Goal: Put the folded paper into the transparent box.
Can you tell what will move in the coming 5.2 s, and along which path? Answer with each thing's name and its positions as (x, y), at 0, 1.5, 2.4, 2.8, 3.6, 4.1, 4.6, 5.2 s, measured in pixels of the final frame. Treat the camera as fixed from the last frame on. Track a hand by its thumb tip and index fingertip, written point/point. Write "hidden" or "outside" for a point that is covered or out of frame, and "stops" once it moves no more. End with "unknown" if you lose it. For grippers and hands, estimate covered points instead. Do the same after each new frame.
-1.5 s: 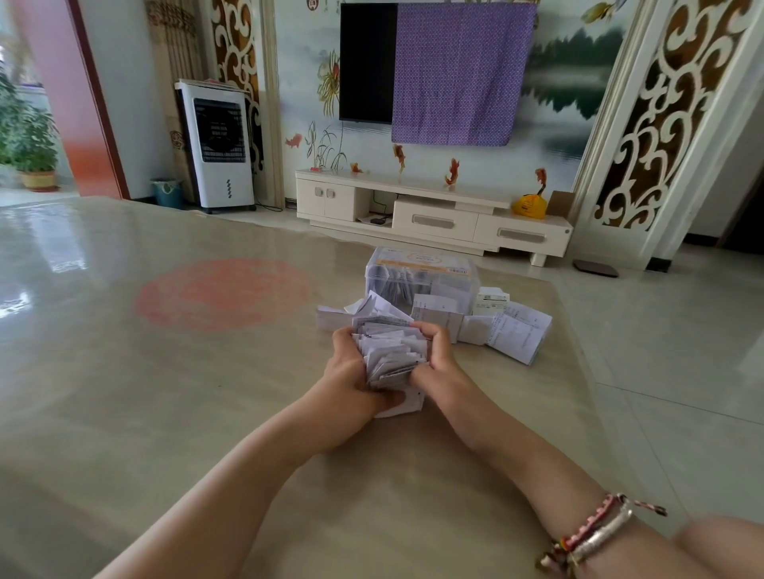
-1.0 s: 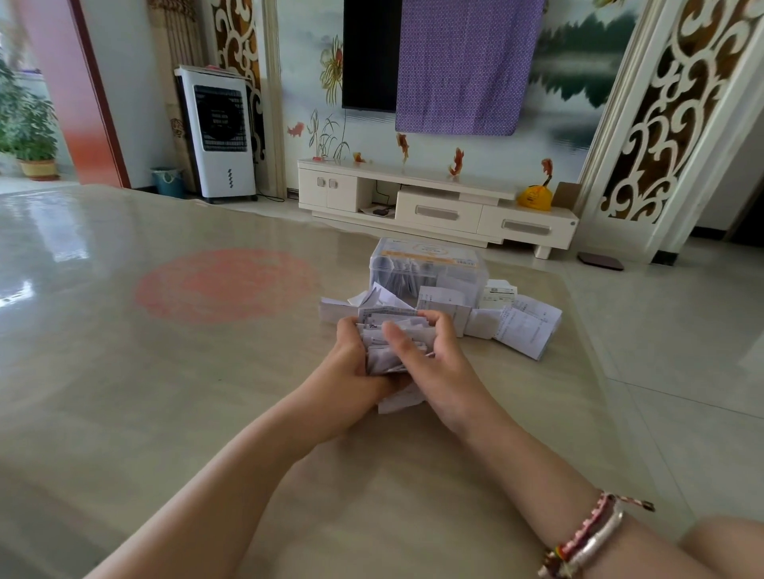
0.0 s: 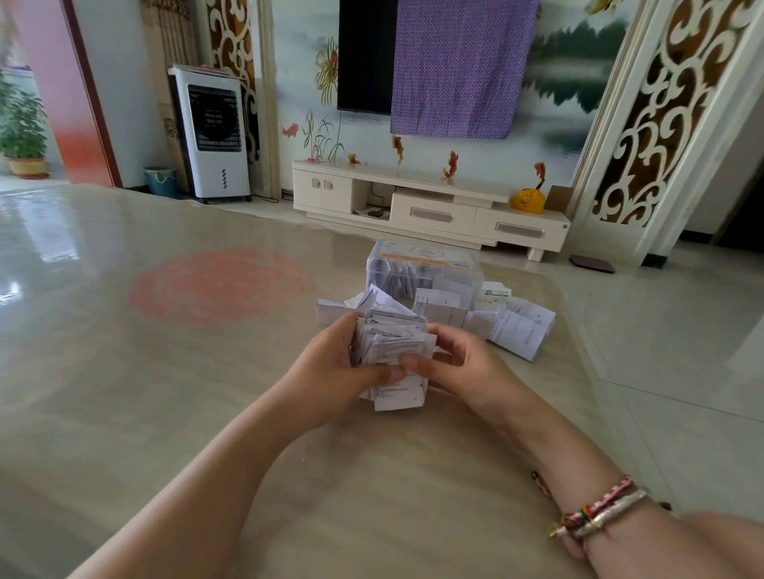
thick stack of folded papers: (393, 346) (389, 222) (384, 209) (424, 212) (478, 223) (491, 226) (494, 234) (444, 257)
transparent plastic box lid: (424, 257) (433, 253) (416, 214) hidden hidden (420, 244) stops
left hand: (402, 374)/(393, 331) (385, 231)/(389, 230) (384, 216)/(383, 217) (424, 219)/(428, 219) (479, 207)/(461, 243) (443, 277)/(456, 262) (442, 269)/(434, 269) (428, 269)/(415, 270)
right hand: (403, 357)/(396, 332) (431, 278)/(425, 264) (438, 186)/(449, 172) (430, 209)/(424, 231) (470, 230)/(458, 228) (484, 237)/(477, 232) (488, 244)/(488, 239) (441, 258)/(463, 234)

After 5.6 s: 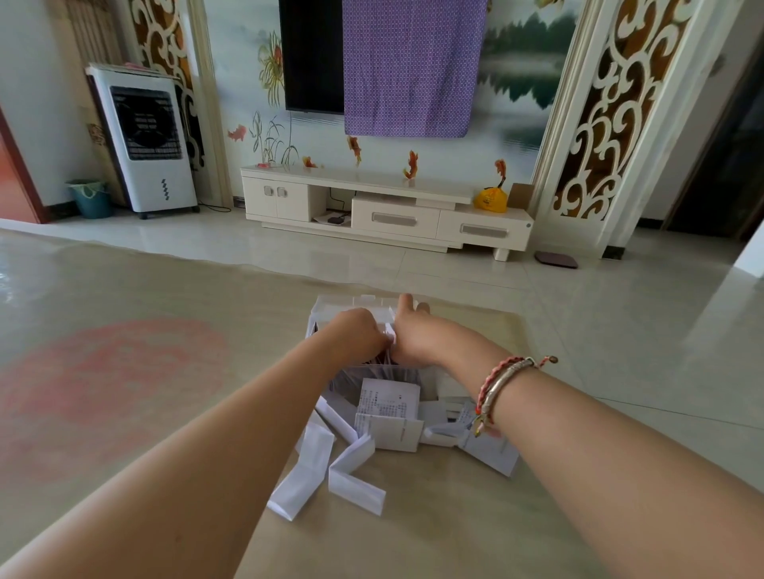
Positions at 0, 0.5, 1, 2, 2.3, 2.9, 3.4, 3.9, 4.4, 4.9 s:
thick stack of folded papers: (392, 339) (406, 337) (408, 352) (415, 352) stops
left hand: (379, 330)/(368, 347) (392, 322)/(363, 346) (405, 323)/(374, 357) (383, 316)/(369, 352) (388, 319)/(377, 356) (387, 321)/(371, 342) (379, 318)/(368, 342) (409, 329)/(401, 318) (426, 336)/(413, 342) (410, 325)/(405, 339)
right hand: (396, 346)/(408, 295) (398, 328)/(413, 301) (417, 322)/(416, 299) (390, 318)/(389, 306) (399, 331)/(389, 307) (403, 331)/(397, 325) (415, 311)/(405, 305) (420, 341)/(412, 321) (427, 331)/(417, 315) (433, 318)/(430, 323)

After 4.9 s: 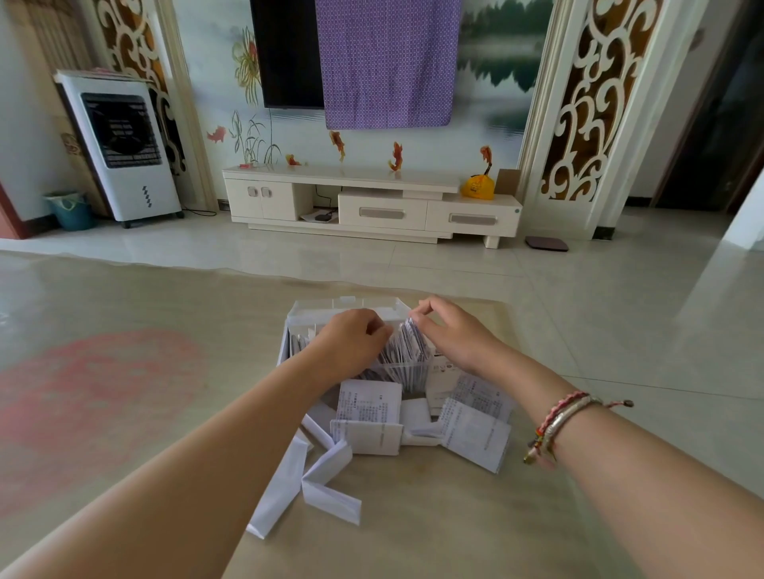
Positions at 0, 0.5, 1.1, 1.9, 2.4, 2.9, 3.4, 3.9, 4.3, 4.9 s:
large folded printed paper: (477, 424) (477, 424) (474, 423) (293, 468) (290, 502) hidden hidden hidden hidden hidden
small folded white paper: (419, 424) (419, 424) (419, 424) (424, 422) (372, 438) (275, 468) hidden hidden hidden hidden
square folded printed paper: (368, 417) (368, 417) (368, 417) (368, 417) (370, 427) (374, 440) (295, 433) (213, 454) hidden hidden
V-shaped folded paper strip: (328, 484) (328, 484) (328, 484) (328, 484) (328, 484) (328, 484) (328, 484) (332, 478) (305, 428) hidden
thin stack of folded papers: hidden hidden hidden hidden hidden (256, 515) (239, 499) (190, 494) (180, 509) (123, 474)
left hand: (389, 322)/(385, 337) (384, 325)/(383, 321) (357, 410)/(374, 416) (285, 465)/(314, 452) (275, 476)/(315, 483) (261, 478)/(294, 472) (245, 452)/(274, 447) (191, 464)/(204, 442) (195, 447)/(211, 450) (156, 481)/(158, 452)
right hand: (411, 313)/(410, 319) (403, 316)/(405, 309) (498, 407)/(499, 416) (415, 449)/(414, 434) (373, 483)/(366, 479) (347, 459)/(351, 423) (297, 488)/(303, 492) (308, 499)/(311, 440) (289, 459)/(297, 457) (264, 500)/(262, 486)

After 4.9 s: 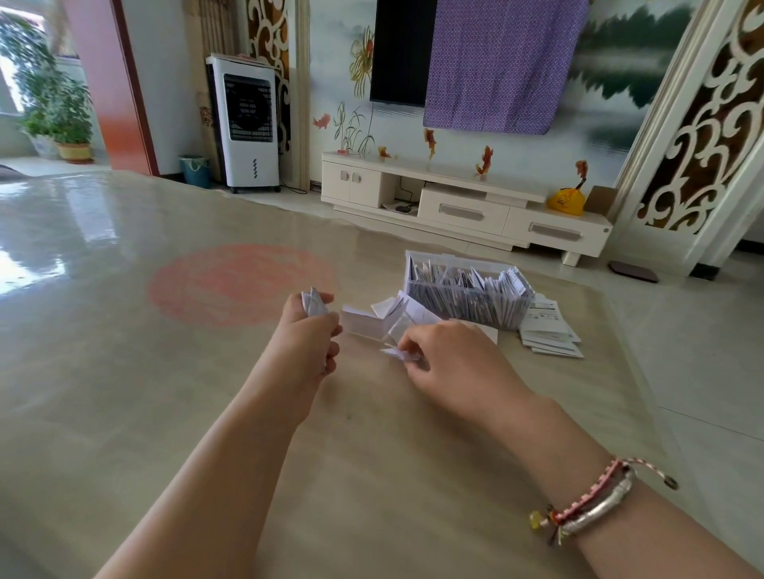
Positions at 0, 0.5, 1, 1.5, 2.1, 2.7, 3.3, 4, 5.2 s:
bent folded paper strip: (402, 353) (354, 317) hidden hidden hidden hidden hidden hidden hidden
short folded paper slip: (389, 309) (378, 309) (366, 310) (323, 335) hidden hidden hidden hidden hidden
folded white paper slip: (364, 325) (375, 323) (386, 321) (396, 319) (374, 326) (348, 343) hidden hidden hidden
long folded paper strip: (420, 310) (420, 310) (420, 310) (420, 310) (420, 310) (421, 319) (336, 305) (351, 322) hidden
cream folded printed slip: (485, 333) (485, 333) (485, 333) (485, 333) (485, 333) (485, 333) (485, 333) (485, 333) (421, 309)
thin stack of folded papers: (315, 306) (345, 333) (301, 321) (315, 326) (318, 327) (339, 338) (338, 340) (333, 343) (346, 334)
left hand: (334, 316)/(337, 299) (391, 300)/(381, 309) (337, 294)/(322, 294) (327, 309)/(328, 295) (338, 300)/(334, 300) (357, 317)/(358, 310) (353, 291)/(344, 295) (360, 284)/(358, 300) (373, 277)/(363, 301)
right hand: (402, 351)/(398, 346) (370, 318)/(363, 323) (374, 304)/(381, 314) (385, 330)/(392, 306) (398, 312)/(387, 315) (426, 319)/(438, 316) (365, 332)/(375, 325) (367, 327)/(360, 333) (424, 297)/(424, 304)

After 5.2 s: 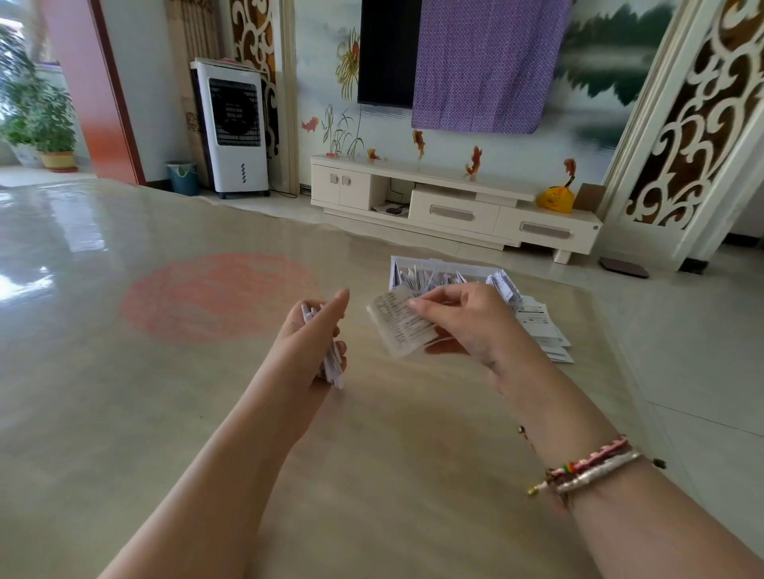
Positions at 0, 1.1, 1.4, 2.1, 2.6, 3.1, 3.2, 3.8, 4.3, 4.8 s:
thin stack of folded papers: (325, 349) (358, 307) (418, 269) (475, 257) (482, 273) (477, 271) (473, 269) (468, 264) (516, 257) (542, 252)
small white folded slip: hidden (471, 277) (483, 284) (526, 261) (521, 263) (501, 289) (499, 293) hidden hidden hidden
left hand: (352, 287)/(342, 313) (370, 280)/(375, 282) (439, 245)/(443, 252) (491, 259)/(492, 263) (489, 285)/(495, 286) (480, 280)/(487, 279) (480, 277)/(489, 272) (483, 224)/(473, 240) (495, 183)/(519, 230) (514, 283)/(508, 269)
right hand: (406, 307)/(406, 314) (462, 279)/(450, 267) (487, 273)/(478, 283) (523, 256)/(523, 249) (539, 261)/(527, 254) (514, 286)/(499, 288) (509, 287)/(498, 283) (497, 232)/(490, 244) (513, 256)/(515, 260) (547, 252)/(550, 254)

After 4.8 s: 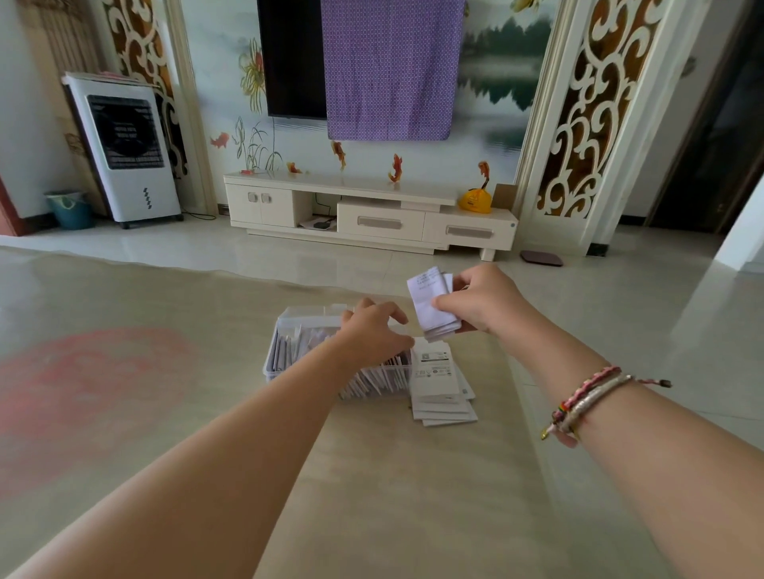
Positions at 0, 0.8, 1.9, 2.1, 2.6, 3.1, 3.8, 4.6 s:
thin stack of folded papers: (433, 303) (417, 309) (382, 355) (382, 352) (382, 352) (382, 352) hidden hidden
left hand: (410, 337)/(406, 319) (382, 352)/(390, 356) (359, 323)/(338, 341) (347, 310)/(331, 335) (313, 312)/(311, 331) (326, 313)/(317, 333) (376, 322)/(362, 328) (371, 330)/(375, 320)
right hand: (437, 304)/(442, 303) (424, 312)/(428, 311) (374, 360)/(379, 350) (396, 336)/(383, 342) (405, 340)/(397, 346) (396, 324)/(378, 332) (371, 324)/(372, 325) (459, 374)/(454, 375)

